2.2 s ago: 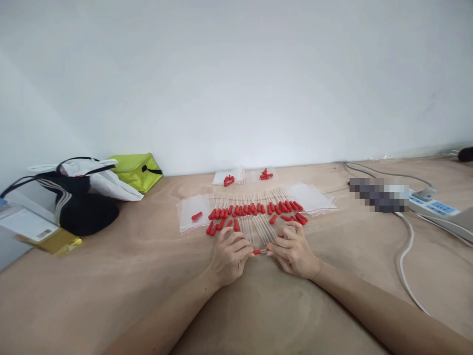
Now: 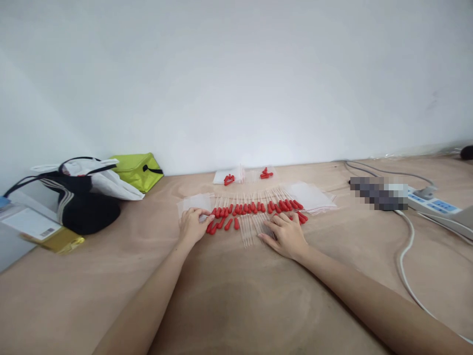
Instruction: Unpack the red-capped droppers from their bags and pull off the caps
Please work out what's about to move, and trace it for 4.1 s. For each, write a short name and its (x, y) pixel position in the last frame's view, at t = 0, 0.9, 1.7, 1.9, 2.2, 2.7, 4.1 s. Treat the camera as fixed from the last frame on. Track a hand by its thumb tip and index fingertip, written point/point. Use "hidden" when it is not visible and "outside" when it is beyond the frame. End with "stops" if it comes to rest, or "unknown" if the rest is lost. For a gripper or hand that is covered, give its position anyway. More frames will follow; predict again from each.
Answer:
red dropper cap: (213, 212) (250, 238) (251, 247) (250, 249) (248, 246) (205, 215) hidden
clear glass dropper tube: hidden (264, 236) (261, 247) (261, 247) (260, 246) (274, 218) (273, 221)
left hand: (212, 216)/(209, 216) (243, 240)/(244, 240) (254, 249)/(251, 249) (252, 249)/(249, 250) (248, 245)/(249, 248) (205, 217)/(207, 210) (218, 215)/(214, 215)
right hand: (261, 234)/(265, 227) (267, 236)/(261, 229) (267, 248)/(265, 250) (266, 249)/(265, 250) (268, 246)/(268, 248) (280, 223)/(280, 226) (276, 219)/(280, 222)

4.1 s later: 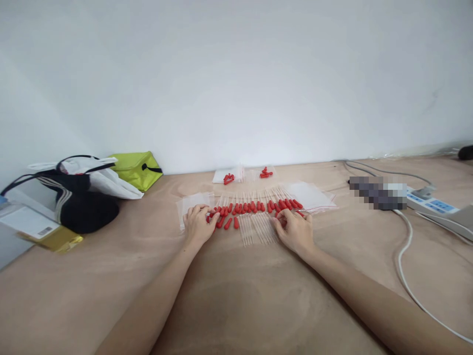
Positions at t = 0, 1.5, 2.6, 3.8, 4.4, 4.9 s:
red dropper cap: (214, 211) (251, 243) (201, 216) hidden (207, 221) (207, 221)
red dropper cap: (216, 212) (216, 212) (216, 212) (211, 212) (254, 235) (255, 244)
clear glass dropper tube: (273, 220) (261, 243) (273, 219) hidden (266, 233) (265, 242)
left hand: (218, 214)/(214, 214) (253, 243)/(253, 246) (204, 218)/(201, 213) (216, 212)/(214, 214) (248, 236)/(248, 234) (258, 245)/(256, 245)
right hand: (276, 218)/(280, 221) (265, 243)/(263, 243) (277, 221)/(272, 218) (273, 236)/(271, 228) (270, 234)/(265, 232) (269, 240)/(267, 242)

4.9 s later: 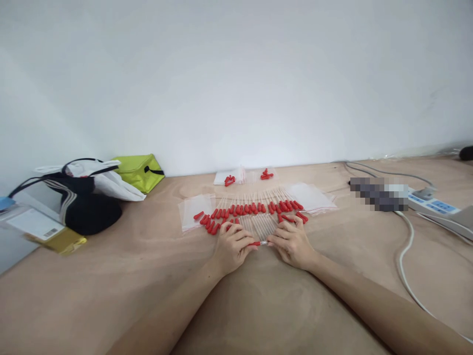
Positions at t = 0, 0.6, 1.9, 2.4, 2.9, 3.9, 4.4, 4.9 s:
red dropper cap: (255, 244) (255, 247) (205, 214) hidden hidden hidden hidden hidden
red dropper cap: (215, 214) (215, 214) (215, 214) (215, 214) (208, 204) (250, 235) (251, 243) (251, 245)
clear glass dropper tube: (265, 243) (265, 246) (282, 223) (279, 222) (279, 224) (262, 235) (262, 242) (262, 245)
left hand: (258, 246)/(256, 246) (254, 249)/(252, 251) (212, 212)/(209, 214) (214, 213)/(211, 218) (207, 206)/(205, 209) (248, 239)/(250, 232) (253, 243)/(248, 244) (249, 244)/(246, 248)
right hand: (270, 241)/(267, 242) (272, 244)/(269, 247) (287, 223)/(285, 225) (283, 224)/(281, 225) (283, 225)/(280, 226) (268, 235)/(262, 233) (268, 242)/(265, 244) (268, 244)/(267, 246)

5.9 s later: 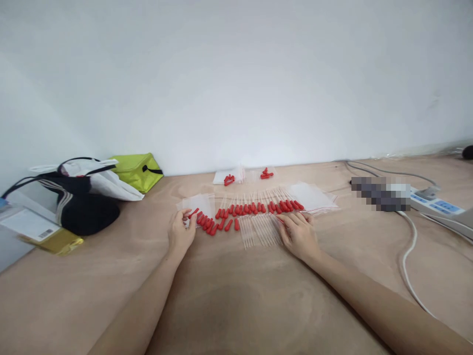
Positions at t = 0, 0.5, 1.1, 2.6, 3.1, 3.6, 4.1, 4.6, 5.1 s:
red dropper cap: (219, 214) (219, 214) (219, 211) (250, 239) (252, 244) (252, 246) (223, 220) (199, 218) hidden
clear glass dropper tube: (277, 219) (275, 221) hidden (264, 238) (263, 243) (264, 245) (279, 219) (280, 219) hidden
left hand: (194, 215)/(191, 211) (204, 214)/(202, 212) (223, 208)/(216, 214) (255, 243)/(252, 236) (255, 247)/(252, 246) (252, 245)/(252, 248) (222, 224)/(227, 219) (204, 217)/(200, 216) (218, 216)/(214, 214)
right hand: (281, 224)/(276, 218) (278, 227)/(275, 225) (278, 229)/(275, 227) (268, 237)/(265, 237) (270, 241)/(268, 242) (271, 243)/(269, 244) (286, 221)/(281, 218) (284, 222)/(278, 220) (279, 230)/(275, 225)

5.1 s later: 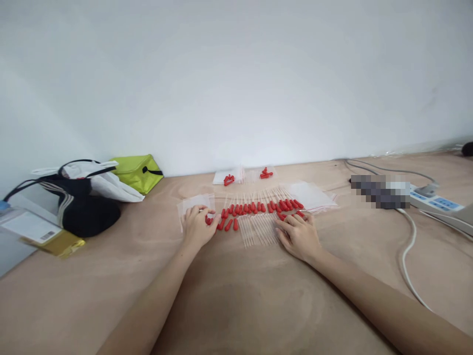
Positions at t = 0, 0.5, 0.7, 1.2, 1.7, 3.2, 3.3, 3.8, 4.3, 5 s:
red dropper cap: (224, 213) (221, 213) (222, 210) (240, 228) (251, 236) (200, 220) (200, 220) hidden hidden hidden
red dropper cap: hidden hidden hidden (223, 213) (223, 213) (223, 213) (223, 213) (223, 213) (221, 211) (252, 237)
clear glass dropper tube: hidden hidden hidden hidden (265, 236) (278, 222) (278, 222) hidden hidden (266, 237)
left hand: (218, 216)/(214, 214) (228, 214)/(223, 217) (224, 211)/(220, 216) (234, 230)/(232, 231) (247, 238)/(246, 238) (205, 220)/(204, 220) (206, 220)/(205, 219) (224, 217)/(217, 217) (221, 213)/(218, 217) (249, 239)/(249, 237)
right hand: (279, 229)/(275, 224) (278, 229)/(275, 224) (278, 229)/(274, 223) (280, 230)/(276, 225) (269, 236)/(264, 231) (282, 227)/(275, 223) (281, 228)/(275, 224) (273, 234)/(273, 227) (273, 234)/(274, 227) (272, 237)/(267, 233)

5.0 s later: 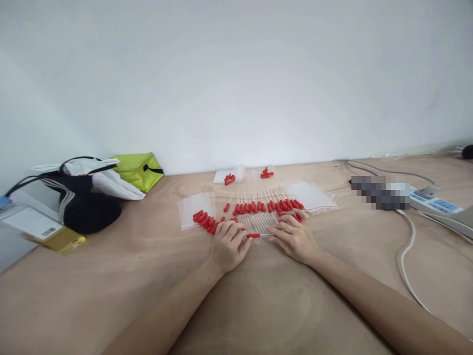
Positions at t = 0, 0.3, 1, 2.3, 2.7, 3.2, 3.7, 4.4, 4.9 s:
red dropper cap: (253, 236) (254, 241) (252, 246) (190, 215) (193, 215) hidden hidden hidden hidden
red dropper cap: (226, 207) (226, 207) (226, 207) (226, 207) (226, 207) (223, 203) (247, 232) (254, 243) (254, 245)
clear glass dropper tube: (266, 236) (264, 240) (264, 246) hidden hidden hidden hidden (265, 242) (265, 245)
left hand: (249, 237)/(249, 236) (257, 243)/(259, 238) (254, 246)/(253, 248) (198, 213)/(195, 215) (201, 211)/(199, 211) (225, 204)/(219, 209) (247, 235)/(244, 235) (255, 244)/(256, 242) (254, 246)/(252, 247)
right hand: (272, 236)/(267, 232) (269, 241)/(265, 238) (271, 246)/(269, 246) (271, 232)/(271, 226) (270, 233)/(271, 226) (286, 216)/(283, 219) (273, 235)/(268, 221) (270, 241)/(269, 242) (272, 244)/(270, 246)

